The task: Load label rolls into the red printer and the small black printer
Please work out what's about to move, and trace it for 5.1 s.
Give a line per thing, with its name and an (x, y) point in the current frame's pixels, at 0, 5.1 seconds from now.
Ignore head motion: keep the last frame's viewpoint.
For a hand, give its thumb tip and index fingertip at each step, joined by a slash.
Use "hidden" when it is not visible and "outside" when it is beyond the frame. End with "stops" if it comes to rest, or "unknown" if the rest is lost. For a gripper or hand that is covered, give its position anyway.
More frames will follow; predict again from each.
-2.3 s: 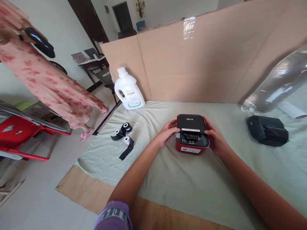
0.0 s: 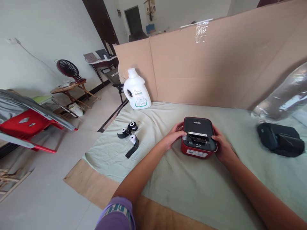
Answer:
red and black label printer: (198, 138) (141, 113)
right hand: (209, 135)/(207, 122) outside

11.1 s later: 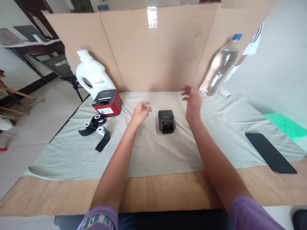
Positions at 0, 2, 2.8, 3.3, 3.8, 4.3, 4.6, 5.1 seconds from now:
black label roll with white core: hidden hidden (166, 116) (166, 116) (167, 115) (168, 107) (140, 118) (127, 120)
left hand: (149, 108)/(149, 104) (160, 118)/(158, 119) (160, 112)/(159, 107) (161, 113)/(161, 109) (165, 117)/(166, 114) (165, 111)/(165, 107) (141, 117)/(138, 116) (131, 121)/(127, 119)
right hand: (190, 93)/(184, 89) (175, 106)/(172, 106) unknown

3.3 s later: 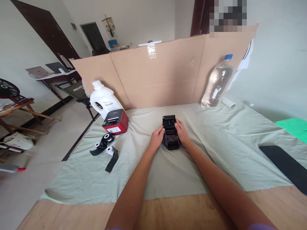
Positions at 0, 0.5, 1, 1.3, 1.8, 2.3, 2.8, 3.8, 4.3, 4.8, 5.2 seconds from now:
black label roll with white core: (170, 132) (171, 130) (171, 123) (146, 136) (134, 137) (126, 137) (126, 137) (125, 140) stops
black label roll with white core: (112, 152) (112, 152) (112, 152) (112, 152) (112, 152) (112, 152) (112, 152) (112, 152) (109, 145) (111, 143) (109, 140)
left hand: (165, 128)/(165, 124) (170, 132)/(171, 129) (169, 127)/(168, 123) (146, 135)/(144, 133) (137, 138)/(133, 136) (132, 137)/(128, 136) (129, 140)/(123, 133) (127, 139)/(112, 129) (112, 145)/(108, 142) (115, 144)/(109, 138) (113, 140)/(105, 134)

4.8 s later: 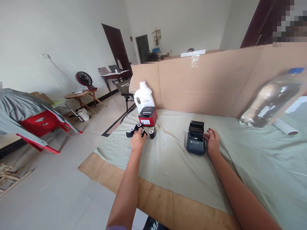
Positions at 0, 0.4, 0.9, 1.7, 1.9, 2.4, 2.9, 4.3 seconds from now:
small black printer: (196, 141) (196, 140) (199, 131) (199, 140) (200, 139) (198, 139) (198, 140) (197, 143)
black label roll with white core: (142, 132) (142, 129) (175, 140) (195, 135) (197, 133) (196, 135) (195, 135) hidden
left hand: (145, 134)/(141, 128) (145, 130)/(140, 124) (177, 143)/(170, 131) (194, 152)/(187, 139) (198, 150)/(190, 138) (198, 151)/(191, 140) (198, 151)/(191, 140) (197, 156)/(199, 156)
right hand: (209, 130)/(208, 129) (209, 130)/(208, 128) (180, 142)/(177, 139) (198, 137)/(196, 133) (201, 135)/(198, 131) (201, 135)/(197, 132) (201, 135)/(197, 132) (197, 137)/(196, 132)

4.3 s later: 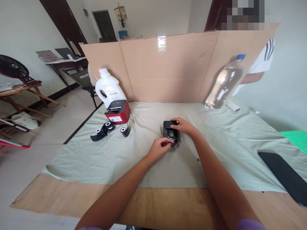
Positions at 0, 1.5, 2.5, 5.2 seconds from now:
red and black label printer: (118, 112) (118, 112) (118, 112) (167, 131)
small black printer: (171, 132) (173, 132) (230, 116) (225, 121)
left hand: (172, 145)/(174, 144) (168, 127)/(165, 123) (218, 113)/(214, 112) (155, 134)/(156, 127)
right hand: (171, 126)/(170, 121) (174, 127)/(173, 120) (235, 110)/(222, 113) unknown

